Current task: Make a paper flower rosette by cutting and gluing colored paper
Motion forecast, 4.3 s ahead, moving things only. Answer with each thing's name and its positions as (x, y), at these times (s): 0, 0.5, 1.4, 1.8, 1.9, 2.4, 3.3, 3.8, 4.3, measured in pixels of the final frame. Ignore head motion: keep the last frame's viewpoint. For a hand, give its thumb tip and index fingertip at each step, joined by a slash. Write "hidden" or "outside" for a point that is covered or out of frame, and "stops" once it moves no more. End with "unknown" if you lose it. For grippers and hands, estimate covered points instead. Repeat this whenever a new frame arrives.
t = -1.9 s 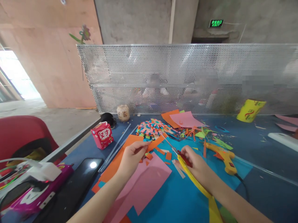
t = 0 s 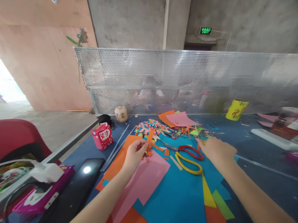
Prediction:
orange paper strip with notched end: (149, 139) (154, 147) (193, 133) (185, 128) (185, 126) (175, 154) (177, 158) (175, 155) (174, 154)
yellow hot glue gun: (215, 142) (215, 136) (218, 124) (234, 121) (232, 122) (203, 129) (196, 135) (198, 134) (198, 133)
left hand: (150, 142)/(149, 146) (155, 147)/(154, 150) (193, 134)/(191, 135) (188, 124)/(186, 123) (188, 123)/(186, 122) (181, 152)/(175, 155) (178, 155)/(174, 159) (177, 152)/(172, 156) (176, 152)/(171, 155)
right hand: (198, 139)/(204, 145) (213, 136)/(224, 139) (210, 130)/(224, 127) (224, 127)/(234, 129) (222, 127)/(232, 129) (199, 137)/(206, 130) (195, 142)/(199, 139) (198, 141)/(202, 137) (199, 141)/(202, 136)

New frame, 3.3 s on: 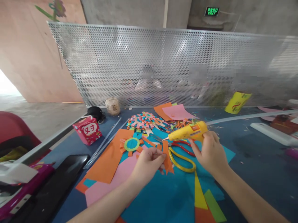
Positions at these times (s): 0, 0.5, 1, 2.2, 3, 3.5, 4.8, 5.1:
orange paper strip with notched end: (167, 157) (165, 154) (164, 152) (164, 152) (164, 150) (164, 147) (160, 151) (161, 149)
yellow hot glue gun: (191, 131) (193, 130) (194, 130) (193, 130) (208, 129) (208, 143) stops
paper rosette with blue and green center: (132, 144) (132, 144) (132, 144) (132, 144) (132, 144) (132, 144) (135, 143) (136, 134)
left hand: (169, 154)/(164, 158) (168, 151)/(162, 154) (167, 151)/(162, 153) (166, 149)/(163, 152) (165, 149)/(164, 152) (165, 146)/(162, 153) (134, 144)/(127, 141) (136, 134)/(128, 131)
right hand: (190, 139)/(195, 135) (193, 137)/(197, 133) (194, 137)/(198, 133) (195, 137)/(198, 132) (207, 135)/(213, 135) (175, 141)/(172, 144) (159, 146)/(156, 149) (161, 144)/(158, 147)

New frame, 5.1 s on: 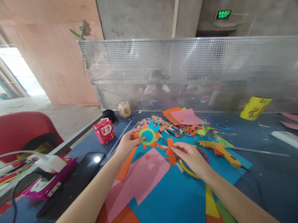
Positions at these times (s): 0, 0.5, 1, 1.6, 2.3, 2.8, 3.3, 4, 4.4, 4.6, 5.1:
orange paper strip with notched end: (171, 152) (169, 161) (167, 170) (167, 172) (167, 173) (169, 172) (168, 170) (165, 167) (171, 165) stops
paper rosette with blue and green center: (147, 136) (148, 136) (154, 137) (159, 145) (158, 145) (158, 145) (158, 144) (158, 143) stops
left hand: (147, 137)/(140, 134) (148, 137)/(144, 132) (151, 139)/(148, 130) (159, 145)/(153, 144) (158, 145)/(153, 141) (157, 145)/(150, 146) (158, 145)/(151, 144) (157, 144)/(151, 135) (155, 143)/(150, 138) (155, 142)/(147, 133) (156, 142)/(148, 136)
right hand: (171, 148)/(168, 150) (167, 155)/(165, 158) (165, 163)/(161, 166) (165, 162)/(164, 168) (164, 162)/(165, 167) (164, 162)/(166, 165) (163, 162)/(162, 157) (163, 161)/(167, 161) (165, 158)/(169, 161) stops

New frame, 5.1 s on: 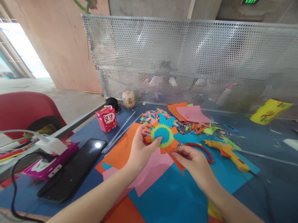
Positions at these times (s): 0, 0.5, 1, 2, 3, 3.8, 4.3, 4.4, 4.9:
orange paper strip with notched end: (176, 159) (178, 157) (174, 155) (177, 155) (177, 160) (180, 158) (184, 163) (184, 159) (184, 157)
paper rosette with blue and green center: (162, 136) (161, 135) (160, 134) (160, 133) (163, 136) (182, 179) (180, 176) (180, 175) (181, 177)
left hand: (162, 136)/(154, 128) (161, 136)/(153, 129) (161, 134)/(152, 129) (161, 134)/(153, 132) (164, 136)/(155, 134) (177, 182)/(177, 170) (174, 183)/(173, 165) (174, 187)/(173, 167) (174, 187)/(174, 169)
right hand: (172, 152)/(172, 154) (176, 148)/(174, 149) (173, 154)/(173, 149) (174, 152)/(172, 146) (174, 153)/(170, 146) (196, 166)/(185, 161) (195, 170)/(185, 164) (195, 170)/(186, 166) (196, 173)/(187, 168)

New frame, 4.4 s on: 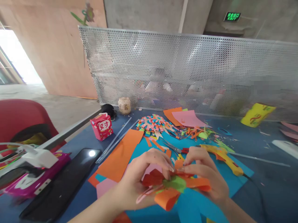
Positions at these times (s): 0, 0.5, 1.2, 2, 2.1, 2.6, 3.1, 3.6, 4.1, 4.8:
orange paper strip with notched end: (179, 167) (178, 164) (176, 173) (174, 174) (173, 174) (171, 172) (173, 176) (174, 178) (173, 177) (172, 171)
paper rosette with blue and green center: (175, 184) (176, 186) (164, 148) (161, 146) (161, 146) (161, 146) (164, 150) (164, 150) (164, 150) (162, 147)
left hand: (170, 197)/(168, 176) (169, 198)/(169, 178) (165, 151)/(157, 145) (161, 148)/(155, 141) (161, 148)/(155, 141) (161, 149)/(154, 141) (164, 152)/(157, 143) (164, 153)/(157, 143) (164, 152)/(156, 141) (162, 150)/(153, 142)
right hand: (190, 177)/(182, 174) (190, 181)/(182, 176) (170, 156)/(173, 154) (167, 162)/(166, 156) (167, 163)/(165, 157) (166, 162)/(164, 156) (169, 158)/(170, 158) (170, 157)/(172, 160) (169, 157)/(173, 160) (167, 159)/(166, 155)

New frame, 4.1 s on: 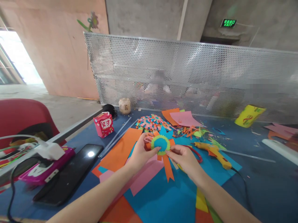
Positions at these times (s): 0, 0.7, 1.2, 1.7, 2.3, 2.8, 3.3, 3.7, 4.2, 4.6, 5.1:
orange paper strip with notched end: (168, 168) (167, 162) (167, 165) (164, 154) (164, 160) (166, 156) (168, 151) (169, 151) (164, 156) (142, 128) (150, 172)
paper rosette with blue and green center: (161, 145) (159, 142) (158, 142) (152, 137) (156, 141) (160, 136) (164, 131) (165, 132) (158, 136) (126, 114) (148, 147)
left hand: (160, 146)/(154, 137) (159, 144)/(150, 137) (158, 143)/(148, 135) (154, 138)/(145, 134) (159, 144)/(150, 138) (160, 141)/(153, 133) (148, 132)/(147, 129) (158, 141)/(154, 134) (163, 148)/(155, 138) (129, 119)/(131, 116) (152, 158)/(146, 147)
right hand: (165, 150)/(168, 154) (163, 152)/(162, 150) (161, 155)/(161, 152) (164, 149)/(165, 154) (164, 145)/(163, 146) (164, 141)/(164, 136) (168, 137)/(168, 134) (169, 137)/(169, 134) (163, 143)/(162, 139) (170, 143)/(169, 138) (165, 153)/(165, 148)

